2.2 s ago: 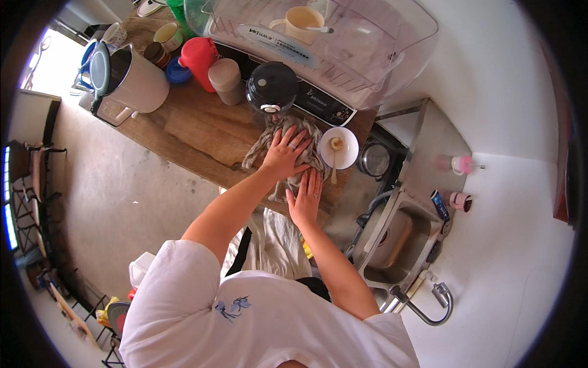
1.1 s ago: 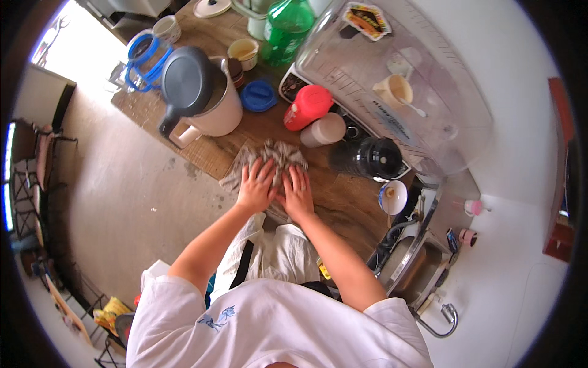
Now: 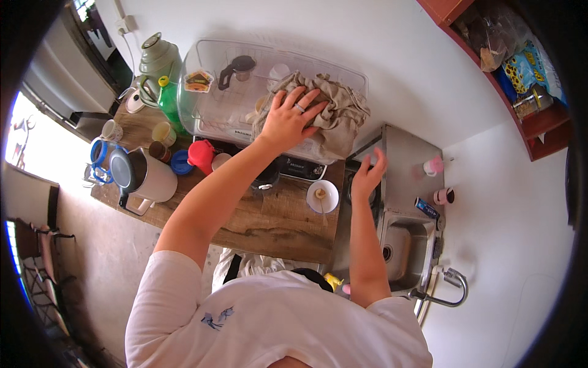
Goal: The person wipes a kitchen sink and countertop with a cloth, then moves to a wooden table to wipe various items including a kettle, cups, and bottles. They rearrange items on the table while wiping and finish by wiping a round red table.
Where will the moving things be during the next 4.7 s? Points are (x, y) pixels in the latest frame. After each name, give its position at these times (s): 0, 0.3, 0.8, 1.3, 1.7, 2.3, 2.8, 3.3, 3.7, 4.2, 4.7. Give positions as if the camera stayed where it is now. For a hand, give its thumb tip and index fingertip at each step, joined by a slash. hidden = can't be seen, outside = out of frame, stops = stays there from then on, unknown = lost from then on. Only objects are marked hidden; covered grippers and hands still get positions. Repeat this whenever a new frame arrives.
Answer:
gray-beige cloth: (329, 112) (323, 112) (316, 96) (202, 59) (244, 48) (317, 56) (214, 78) (277, 78) (377, 177) (424, 291) (416, 294)
white bowl with spoon: (322, 196) (315, 195) (303, 193) stops
left hand: (315, 126)/(326, 103) (310, 127)/(322, 103) (306, 124)/(320, 98) (204, 81)/(194, 64) (259, 43)/(250, 38) (336, 72)/(334, 63) (225, 109)/(217, 84) (276, 103)/(284, 86) (369, 160)/(365, 145) (410, 252)/(395, 264) (416, 274)/(413, 285)
right hand: (358, 158)/(368, 152) (325, 202)/(331, 193) (324, 129)/(341, 114) (202, 76)/(207, 58) (268, 38)/(274, 39) (347, 73)/(356, 71) (230, 104)/(231, 90) (290, 128)/(297, 94) (384, 186)/(402, 169) (430, 291)/(438, 277) (430, 305)/(435, 293)

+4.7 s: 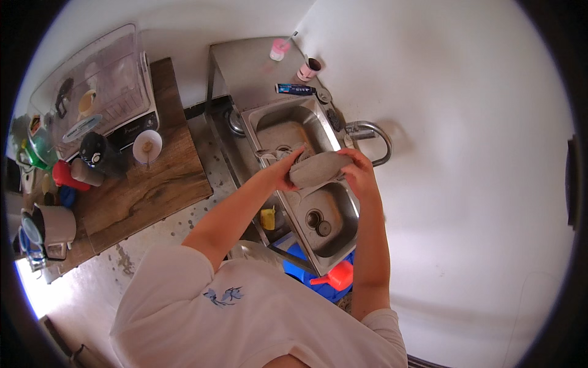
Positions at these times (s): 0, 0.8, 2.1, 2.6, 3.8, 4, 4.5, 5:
gray-beige cloth: (317, 168) (322, 149) (313, 144) (319, 146) (313, 150) (319, 150) (257, 156) (172, 215)
left hand: (304, 149)/(314, 163) (316, 142)/(335, 148) (320, 152)/(311, 156) (328, 139)/(336, 145) (316, 157)/(307, 151) (320, 160)/(311, 154) (266, 172)/(248, 154) (141, 212)/(140, 209)
right hand: (340, 170)/(334, 153) (328, 152)/(298, 135) (312, 127)/(308, 129) (344, 115)/(333, 124) (316, 124)/(315, 132) (318, 123)/(315, 133) (274, 149)/(270, 142) (187, 192)/(185, 181)

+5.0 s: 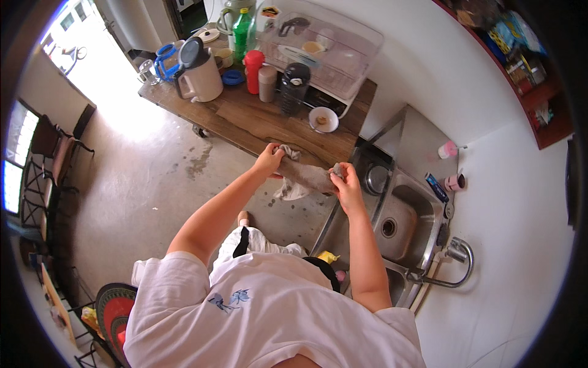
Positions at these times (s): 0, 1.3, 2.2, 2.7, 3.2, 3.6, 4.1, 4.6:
gray-beige cloth: (303, 175) (248, 124) outside (313, 2) (361, 26) (376, 41) (311, 12) (282, 11)
left hand: (287, 148)/(283, 147) (245, 135)/(243, 120) outside (297, 3)/(302, 4) (364, 29)/(367, 31) (368, 50)/(377, 47) (301, 22)/(303, 11) (273, 15)/(270, 15)
right hand: (333, 173)/(337, 167) (249, 143)/(255, 128) (326, 13)/outside (306, 7)/(310, 4) (376, 34)/(377, 35) (374, 62)/(381, 54) (311, 30)/(315, 15) (274, 9)/(275, 9)

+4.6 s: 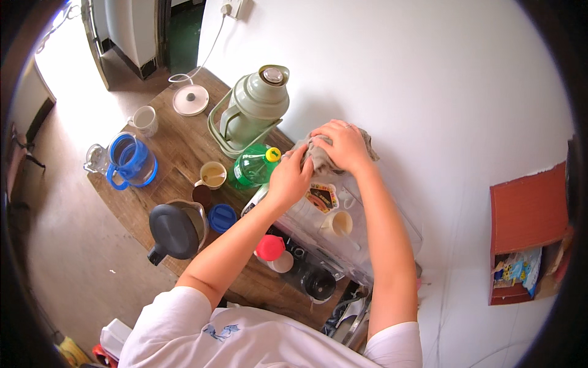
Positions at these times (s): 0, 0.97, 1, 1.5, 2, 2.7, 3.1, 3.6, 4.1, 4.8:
gray-beige cloth: (326, 154) (333, 173) (337, 177) (406, 232) (383, 248) (395, 247) (363, 239) (376, 202) (304, 206) (218, 265)
left hand: (311, 160)/(303, 146) (322, 212)/(338, 185) (324, 211)/(341, 183) (391, 251)/(410, 242) (386, 258)/(386, 247) (386, 248)/(405, 250) (345, 230)/(371, 227) (351, 196)/(370, 183) (279, 219)/(291, 209) (205, 271)/(212, 260)
right hand: (315, 142)/(314, 134) (341, 202)/(346, 186) (344, 205)/(350, 189) (399, 253)/(412, 248) (379, 253)/(387, 246) (388, 254)/(403, 251) (357, 252)/(384, 242) (376, 211)/(395, 201) (314, 225)/(313, 212) (231, 277)/(226, 266)

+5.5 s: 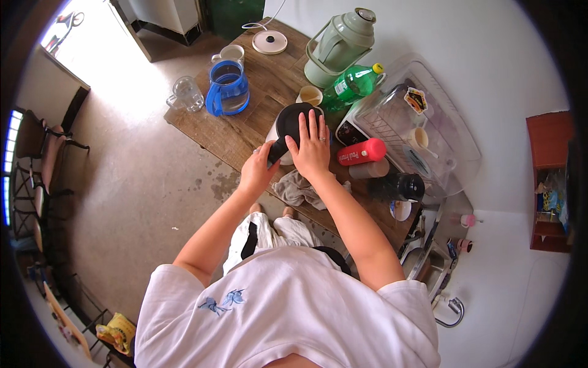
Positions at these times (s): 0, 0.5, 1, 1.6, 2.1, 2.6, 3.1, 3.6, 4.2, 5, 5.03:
gray-beige cloth: (299, 190) (309, 184) (303, 177) (274, 129) (285, 151) (285, 171) (278, 177) (274, 152) (274, 152) (273, 145) (271, 140)
white electric kettle with black lid: (296, 132) (288, 129) (288, 129) (288, 129) (288, 129) (288, 129) (287, 122) (277, 114) (279, 67) (278, 55) (278, 55)
left hand: (278, 161)/(273, 143) (294, 201)/(298, 180) (284, 193)/(292, 175) (269, 154)/(261, 129) (273, 178)/(279, 164) (279, 196)/(283, 179) (261, 150)/(245, 126) (268, 136)/(253, 111) (284, 92)/(258, 68) (269, 184)/(278, 161) (266, 178)/(274, 155)
right hand: (287, 138)/(303, 114) (312, 205)/(318, 186) (308, 198)/(309, 181) (288, 133)/(285, 115) (305, 167)/(298, 157) (299, 191)/(296, 179) (278, 176)/(286, 158) (300, 129)/(299, 123) (303, 73)/(303, 73) (276, 181)/(282, 161) (272, 175)/(278, 156)

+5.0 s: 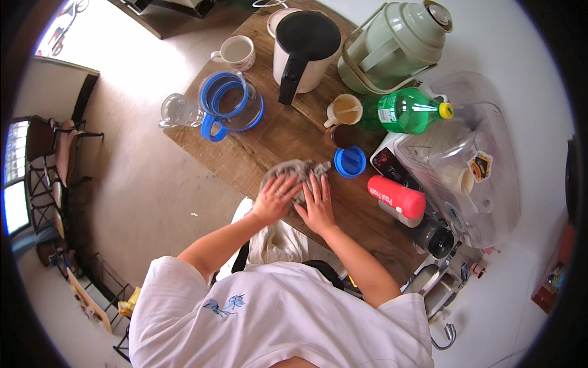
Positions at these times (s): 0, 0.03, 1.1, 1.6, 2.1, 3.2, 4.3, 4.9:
gray-beige cloth: (294, 177) (291, 171) (219, 154) (246, 158) (295, 149) (365, 244) (282, 160) (349, 225)
left hand: (289, 206)/(300, 183) (286, 200)/(296, 177) (216, 167)/(226, 150) (247, 185)/(257, 163) (284, 158)/(298, 145) (341, 249)/(358, 240) (276, 174)/(290, 154) (336, 238)/(351, 222)
right hand: (297, 206)/(305, 183) (293, 198)/(301, 176) (236, 180)/(232, 149) (261, 191)/(264, 164) (283, 170)/(301, 151) (349, 246)/(364, 238) (288, 174)/(298, 154) (341, 235)/(356, 221)

